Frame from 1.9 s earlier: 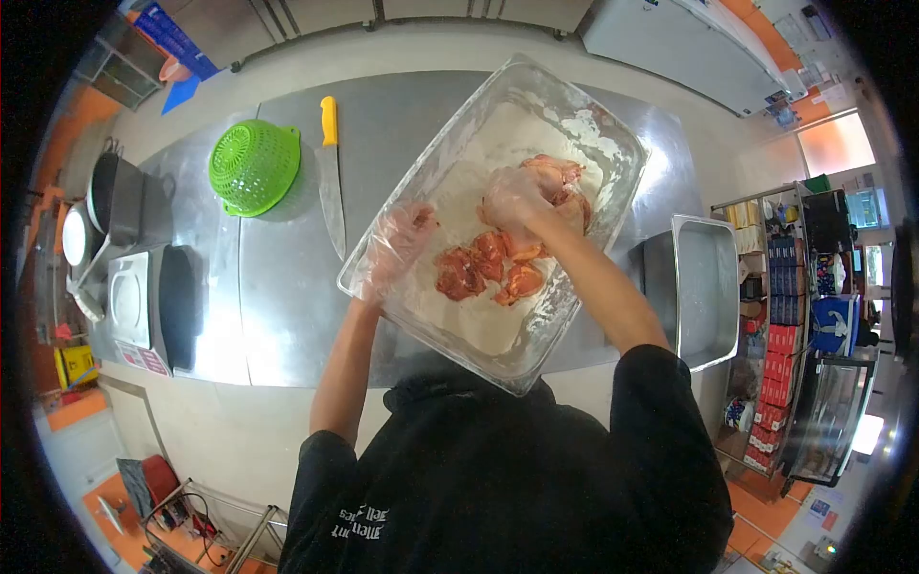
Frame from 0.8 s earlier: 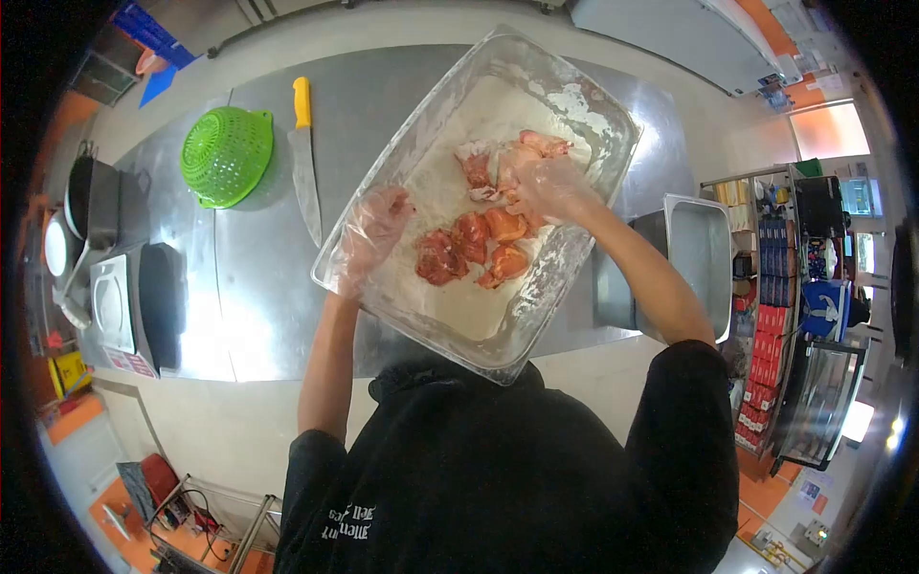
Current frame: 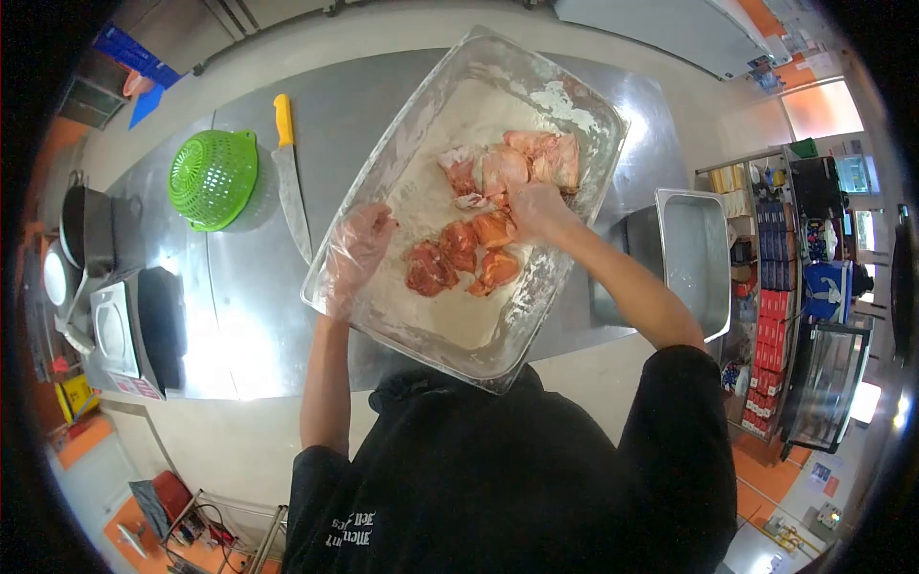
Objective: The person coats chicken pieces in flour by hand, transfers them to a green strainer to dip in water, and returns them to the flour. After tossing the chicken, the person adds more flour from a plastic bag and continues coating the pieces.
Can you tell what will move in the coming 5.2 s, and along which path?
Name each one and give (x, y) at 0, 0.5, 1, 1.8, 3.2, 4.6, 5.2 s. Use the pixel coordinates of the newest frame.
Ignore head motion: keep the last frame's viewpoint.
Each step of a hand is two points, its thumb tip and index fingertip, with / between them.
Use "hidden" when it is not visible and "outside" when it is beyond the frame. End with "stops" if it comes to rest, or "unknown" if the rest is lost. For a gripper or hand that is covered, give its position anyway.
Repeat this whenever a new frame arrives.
batch of raw chicken pieces: (488, 215) (485, 217) (482, 218) (479, 221) (502, 211) (510, 210) (513, 215)
left hand: (387, 222)/(385, 211) (391, 222)/(385, 209) (390, 223)/(385, 209) (385, 218)/(381, 204) (437, 253)/(435, 235) (441, 250)/(430, 254) (446, 252)/(432, 258)
right hand: (514, 218)/(528, 207) (511, 182)/(496, 177) (445, 187)/(442, 197) (433, 283)/(450, 279) (452, 269)/(462, 261) (433, 234)/(435, 238) (450, 234)/(456, 241)

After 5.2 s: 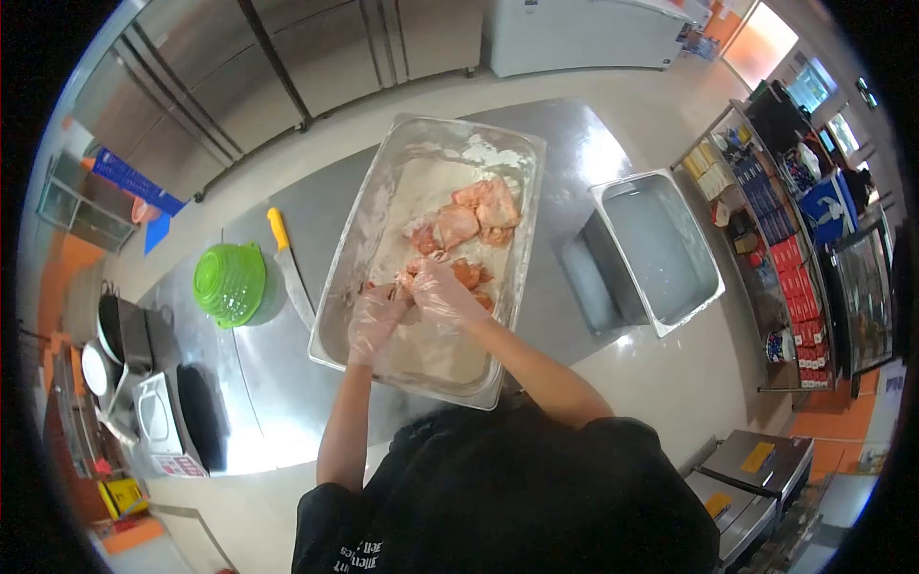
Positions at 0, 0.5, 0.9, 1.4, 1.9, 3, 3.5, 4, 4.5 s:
large clear flour tub: (434, 261) (434, 261) (434, 261) (434, 261) (443, 265) (427, 287) stops
batch of raw chicken pieces: (457, 247) (444, 254) (435, 263) (420, 269) (435, 295) (463, 324) (456, 342) (450, 345) (436, 327)
left hand: (410, 290)/(405, 302) (395, 301)/(387, 303) (394, 276)/(382, 286) (384, 283)/(372, 273) (418, 350)/(410, 343) (414, 314)/(418, 290) (409, 356)/(405, 337) (386, 343)/(416, 347) (463, 368)/(451, 358)
right hand: (407, 274)/(416, 281) (410, 282)/(412, 286) (411, 238)/(418, 231) (419, 227)/(429, 224) (423, 212)/(416, 207) (460, 310)/(446, 296) (452, 322)/(461, 303) (491, 310)/(479, 324) (460, 341)/(467, 338)

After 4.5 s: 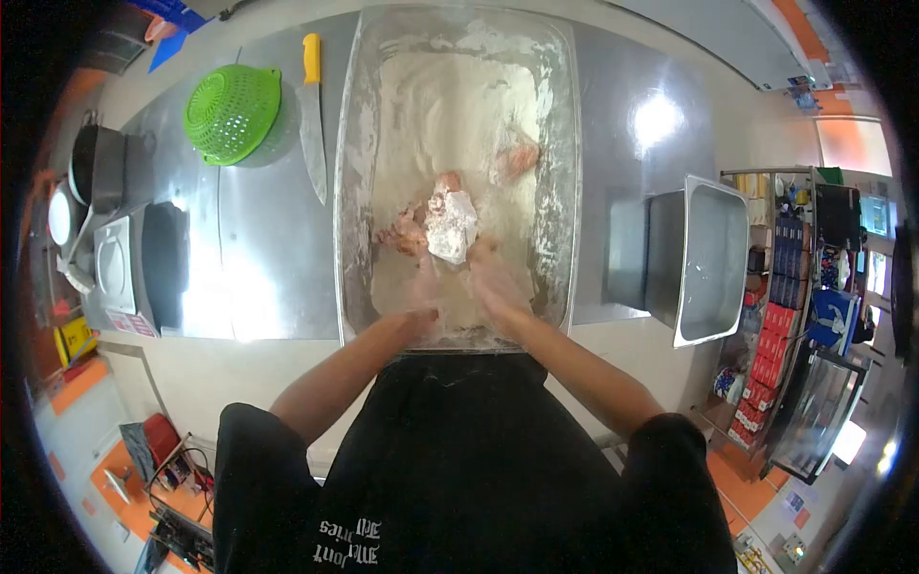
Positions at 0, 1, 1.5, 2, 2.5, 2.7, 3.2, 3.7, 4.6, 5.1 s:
batch of raw chicken pieces: (448, 227) (445, 253) (446, 262) (455, 197) (446, 141) (451, 148) (444, 183) (436, 218) (453, 245) (446, 279)
left hand: (462, 286)/(450, 266) (430, 253)/(415, 246) (435, 294)/(413, 268) (399, 283)/(396, 260) (418, 199)/(410, 186) (425, 170)/(402, 156) (414, 250)/(411, 226) (388, 106)/(395, 79) (424, 188)/(410, 176) (460, 162)/(435, 140)
right hand: (472, 255)/(478, 252) (440, 226)/(442, 213) (481, 262)/(488, 251) (508, 228)/(519, 225) (493, 200)/(494, 180) (486, 154)/(491, 141) (474, 176)/(473, 170) (435, 201)/(437, 197) (474, 92)/(445, 103) (454, 90)/(459, 86)

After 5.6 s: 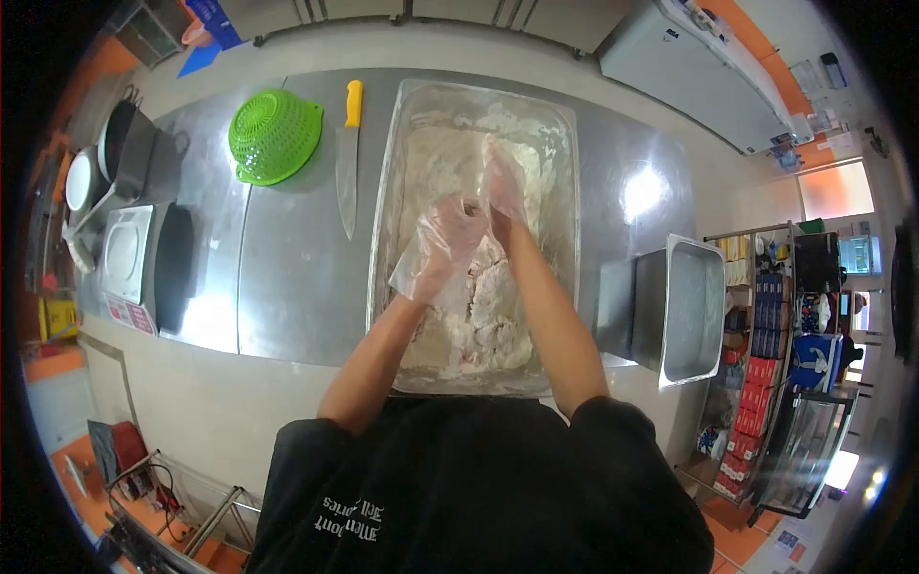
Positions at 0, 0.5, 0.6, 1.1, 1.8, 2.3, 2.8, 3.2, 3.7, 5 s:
batch of raw chicken pieces: (477, 304) (477, 304) (477, 304) (477, 304) (469, 301) (461, 318) (473, 297) (466, 229) (450, 189) (459, 312)
left hand: (476, 211)/(469, 207) (468, 203)/(455, 194) (460, 199)/(449, 197) (482, 236)/(474, 240) (424, 262)/(415, 250) (441, 283)/(435, 282) (449, 292)/(430, 309) (427, 317)/(422, 298) (415, 238)/(421, 228) (418, 264)/(410, 252)
right hand: (495, 150)/(490, 146) (470, 145)/(498, 133) (468, 145)/(499, 135) (473, 162)/(480, 147) (507, 240)/(512, 239) (495, 282)/(492, 282) (486, 328)/(483, 326) (509, 328)/(508, 307) (498, 230)/(492, 216) (459, 242)/(458, 248)

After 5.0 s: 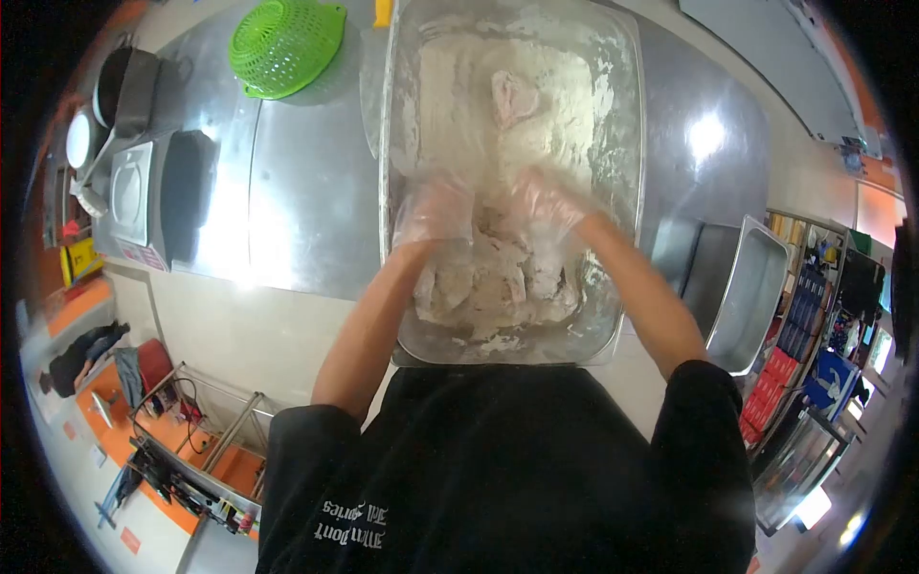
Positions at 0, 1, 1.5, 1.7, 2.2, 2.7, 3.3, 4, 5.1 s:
batch of raw chicken pieces: (495, 258) (511, 264) (498, 219) (505, 173) (521, 125) (511, 220) (504, 274) (499, 225) (488, 163)
left hand: (452, 194)/(442, 180) (472, 272)/(465, 252) (446, 213)/(433, 208) (450, 266)/(442, 238) (468, 148)/(468, 131) (465, 201)/(456, 183) (446, 226)/(437, 215) (455, 223)/(447, 212) (445, 155)/(446, 137)
right hand: (505, 175)/(503, 181) (543, 255)/(545, 248) (568, 222)/(542, 223) (531, 262)/(524, 257) (546, 185)/(553, 172) (552, 144)/(554, 140) (502, 229)/(498, 219) (544, 185)/(521, 195) (466, 143)/(470, 132)

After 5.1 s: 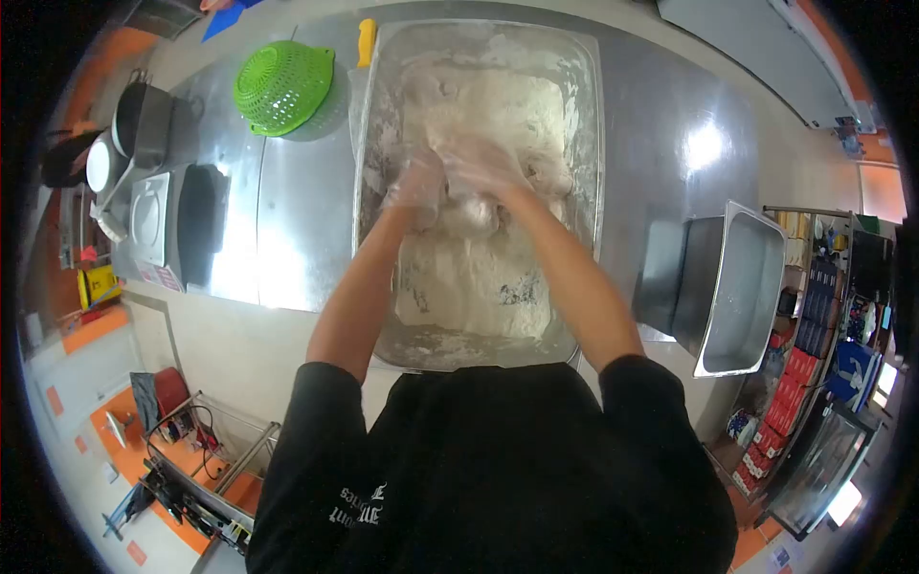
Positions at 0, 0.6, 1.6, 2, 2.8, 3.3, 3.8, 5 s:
batch of raw chicken pieces: (471, 184) (470, 279) (466, 284) (479, 210) (464, 115) (483, 204) (474, 236) (474, 290)
left hand: (432, 179)/(432, 163) (417, 235)/(412, 218) (424, 290)/(424, 284) (416, 216)/(412, 170) (437, 160)/(433, 129) (437, 217)/(435, 209) (458, 211)/(458, 199) (430, 290)/(435, 274)
right hand: (445, 165)/(450, 155) (420, 122)/(413, 112) (496, 278)/(508, 276) (542, 235)/(514, 235) (482, 103)/(479, 99) (444, 222)/(447, 214) (488, 150)/(524, 136) (473, 239)/(478, 232)

